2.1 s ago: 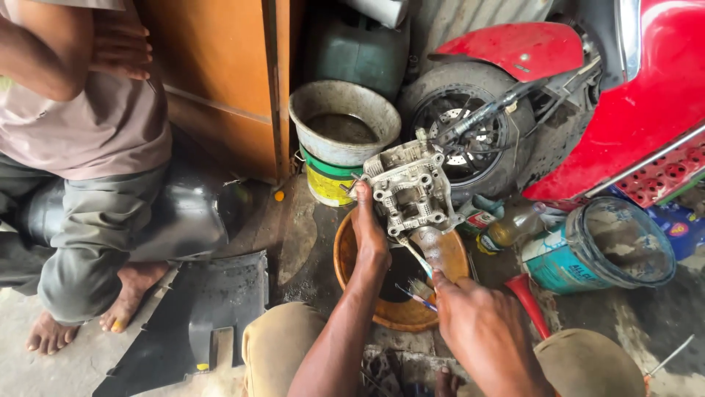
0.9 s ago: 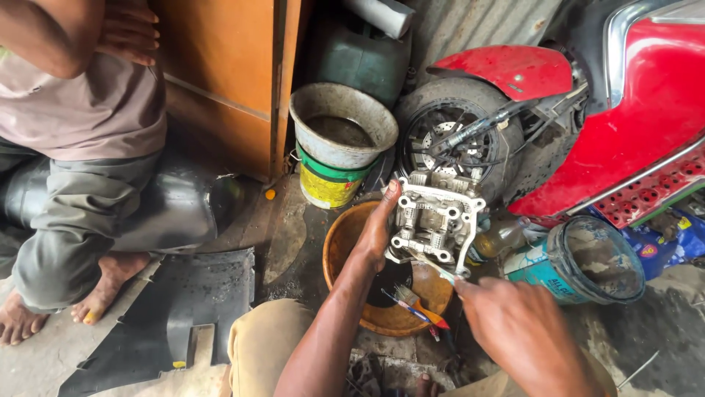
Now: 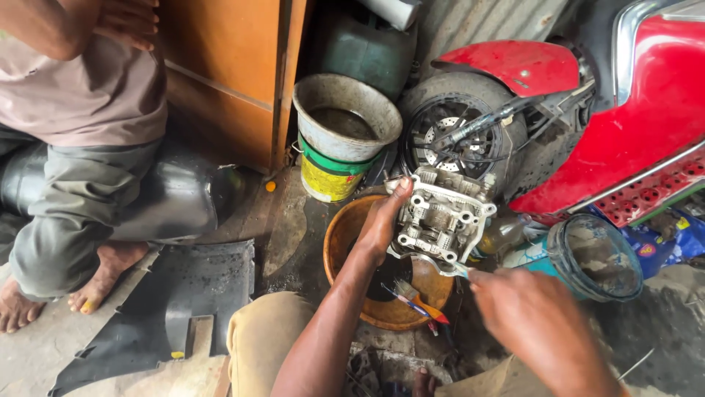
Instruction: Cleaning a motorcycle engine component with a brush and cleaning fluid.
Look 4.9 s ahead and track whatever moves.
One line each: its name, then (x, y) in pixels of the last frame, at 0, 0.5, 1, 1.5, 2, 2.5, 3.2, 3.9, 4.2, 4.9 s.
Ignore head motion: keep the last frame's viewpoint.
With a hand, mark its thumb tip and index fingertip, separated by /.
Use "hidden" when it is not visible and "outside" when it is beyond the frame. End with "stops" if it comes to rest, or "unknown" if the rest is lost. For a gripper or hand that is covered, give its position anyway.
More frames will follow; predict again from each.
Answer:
silver metal engine cylinder head: (443, 218) (424, 197) (425, 195) (416, 185) (414, 186) (434, 206) (425, 197) (426, 204) (420, 199) (415, 204)
blue and white toothbrush: (463, 270) (413, 269) (413, 261) (452, 248) (470, 258) (456, 254) (486, 207) (427, 273) (412, 260) (408, 247)
left hand: (404, 182)/(424, 196) (372, 185)/(395, 178) (379, 186)/(392, 184) (397, 188)/(368, 194) (397, 180)/(385, 188) (399, 189)/(387, 195) (379, 194)/(418, 189) (376, 190)/(411, 185) (370, 193)/(397, 187) (367, 194)/(403, 191)
right hand: (477, 286)/(471, 279) (426, 299)/(421, 267) (418, 281)/(421, 278) (459, 269)/(462, 266) (482, 282)/(485, 269) (464, 228)/(450, 228) (480, 228)/(478, 213) (432, 296)/(432, 275) (410, 289)/(412, 274) (413, 288)/(417, 275)

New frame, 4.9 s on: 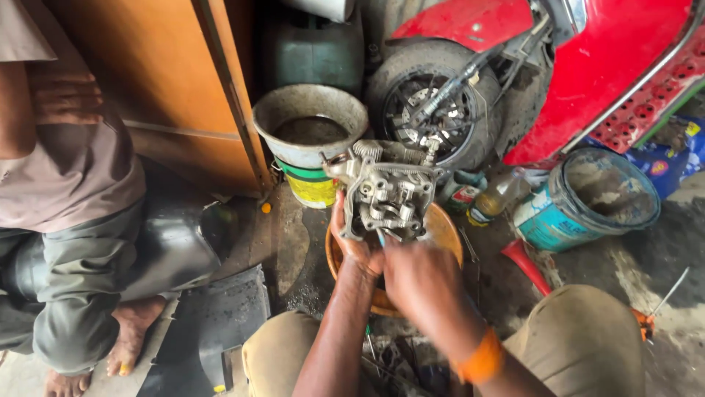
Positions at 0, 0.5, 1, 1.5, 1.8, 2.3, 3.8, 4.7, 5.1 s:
silver metal engine cylinder head: (388, 190) (380, 190) (386, 191) (396, 189) (403, 191) (394, 196) (367, 187) (363, 185) (382, 196)
blue and white toothbrush: (382, 237) (385, 240) (386, 240) (398, 244) (401, 252) (404, 255) (378, 270) (434, 248) (410, 247)
left hand: (336, 193)/(373, 180) (332, 195)/(371, 181) (333, 193)/(374, 177) (346, 193)/(377, 179) (355, 196)/(382, 182) (347, 196)/(377, 183) (329, 207)/(369, 185) (328, 206)/(363, 189) (341, 201)/(372, 193)
right hand: (396, 276)/(397, 262) (399, 258)/(400, 247) (395, 255)/(391, 248) (408, 262)/(408, 262) (416, 271)/(415, 263) (421, 281)/(415, 273) (390, 301)/(388, 282) (440, 278)/(443, 257) (434, 274)/(428, 259)

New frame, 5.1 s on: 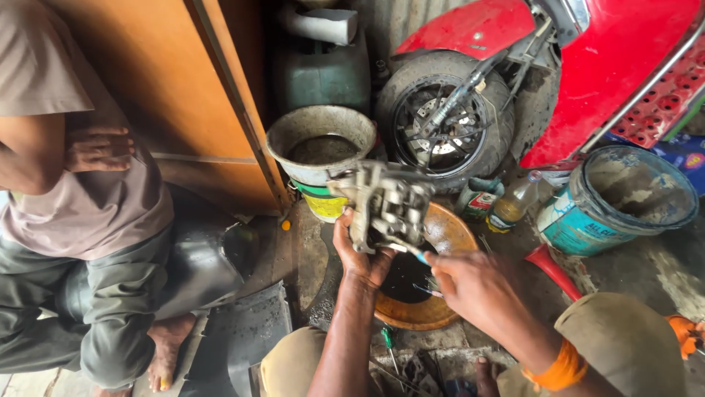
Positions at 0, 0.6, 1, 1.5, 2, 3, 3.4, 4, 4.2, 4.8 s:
silver metal engine cylinder head: (387, 204) (386, 210) (399, 217) stops
blue and white toothbrush: (416, 253) (401, 272) (407, 260) (404, 259) (401, 270) (407, 262) (412, 260) (405, 274) stops
left hand: (346, 211)/(377, 201) (357, 224)/(371, 218) (370, 229)/(379, 212) (365, 226)/(377, 216) (362, 228)/(374, 214) (366, 227)/(378, 214) (363, 224)/(375, 214) (368, 225)/(376, 208) (368, 226)/(379, 212) (366, 226)/(376, 216)
right hand: (442, 277)/(435, 263) (417, 305)/(414, 274) (424, 288)/(423, 270) (412, 287)/(413, 283) (420, 301)/(417, 290) (422, 285)/(419, 283) (423, 288)/(422, 279) (419, 302)/(416, 286) (419, 302)/(418, 291) (417, 286)/(416, 284)

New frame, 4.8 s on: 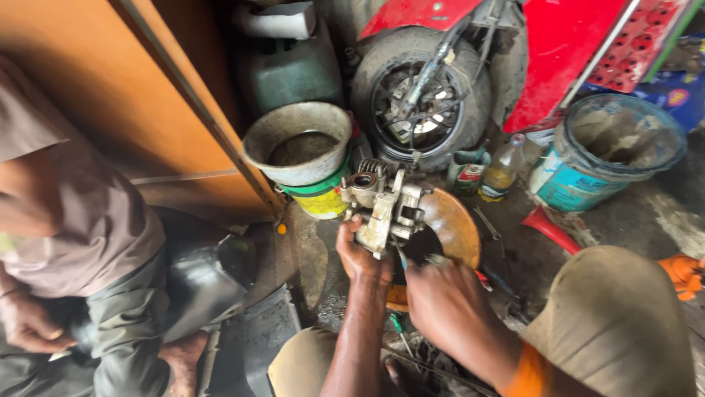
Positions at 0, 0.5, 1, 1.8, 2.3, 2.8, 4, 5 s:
silver metal engine cylinder head: (384, 206) (388, 206) (385, 208) (385, 207) (384, 202) (362, 200) (407, 216) (412, 220)
blue and white toothbrush: (403, 260) (403, 262) (408, 253) (410, 265) (457, 262) (459, 260) (408, 266) (402, 274)
left hand: (356, 220)/(366, 206) (358, 217)/(368, 204) (357, 218)/(368, 206) (356, 218)/(369, 201) (338, 212)/(369, 192) (319, 216)/(356, 191) (365, 204)/(380, 199) (381, 204)/(394, 209)
right hand: (414, 274)/(414, 272) (420, 290)/(414, 277) (418, 282)/(427, 292) (428, 288)/(436, 298) (478, 285)/(468, 264) (480, 294)/(474, 268) (421, 280)/(426, 287) (422, 299)/(425, 306)

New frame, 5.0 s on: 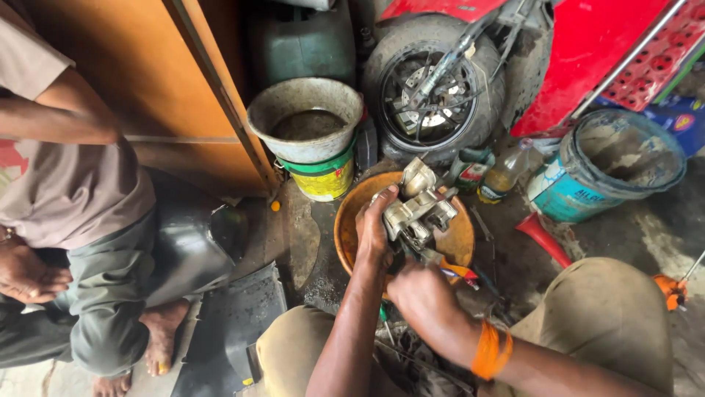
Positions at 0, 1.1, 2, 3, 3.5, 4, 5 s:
silver metal engine cylinder head: (418, 208) (418, 211) (412, 207) (388, 193) (380, 191) (383, 191) (391, 204)
blue and white toothbrush: (400, 261) (411, 261) (397, 253) (402, 251) (389, 238) (374, 247) (369, 248)
left hand: (389, 188)/(399, 196) (383, 191)/(395, 191) (375, 189)/(392, 192) (343, 189)/(366, 168) (331, 193)/(354, 178) (335, 192)/(355, 178) (343, 201)/(361, 188)
right hand: (418, 288)/(420, 295) (426, 286)/(425, 280) (407, 288)/(407, 292) (405, 269)/(408, 269) (400, 284)/(396, 256) (383, 291)/(389, 252) (381, 278)/(380, 261)

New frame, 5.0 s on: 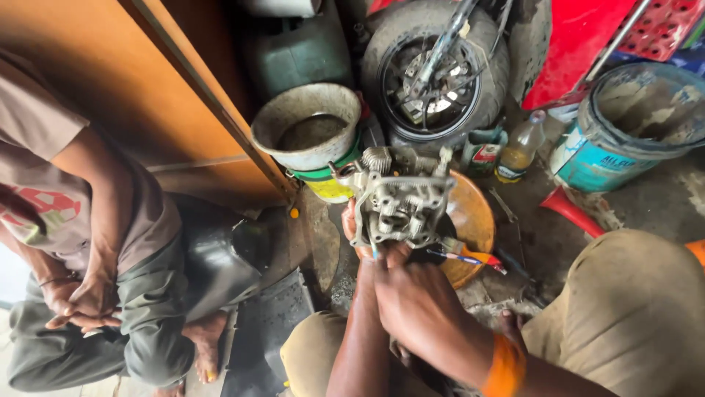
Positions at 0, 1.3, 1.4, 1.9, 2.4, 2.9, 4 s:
silver metal engine cylinder head: (399, 202) (389, 193) (389, 190) (388, 194) (384, 196) (394, 198) (404, 198)
blue and white toothbrush: (374, 253) (405, 260) (401, 257) (376, 258) (387, 267) (385, 259) (399, 245)
right hand: (389, 281)/(387, 264) (418, 294)/(416, 270) (419, 302)/(413, 268) (383, 280)/(381, 271) (397, 295)/(395, 284) (400, 298)/(398, 284) (407, 281)/(407, 254)

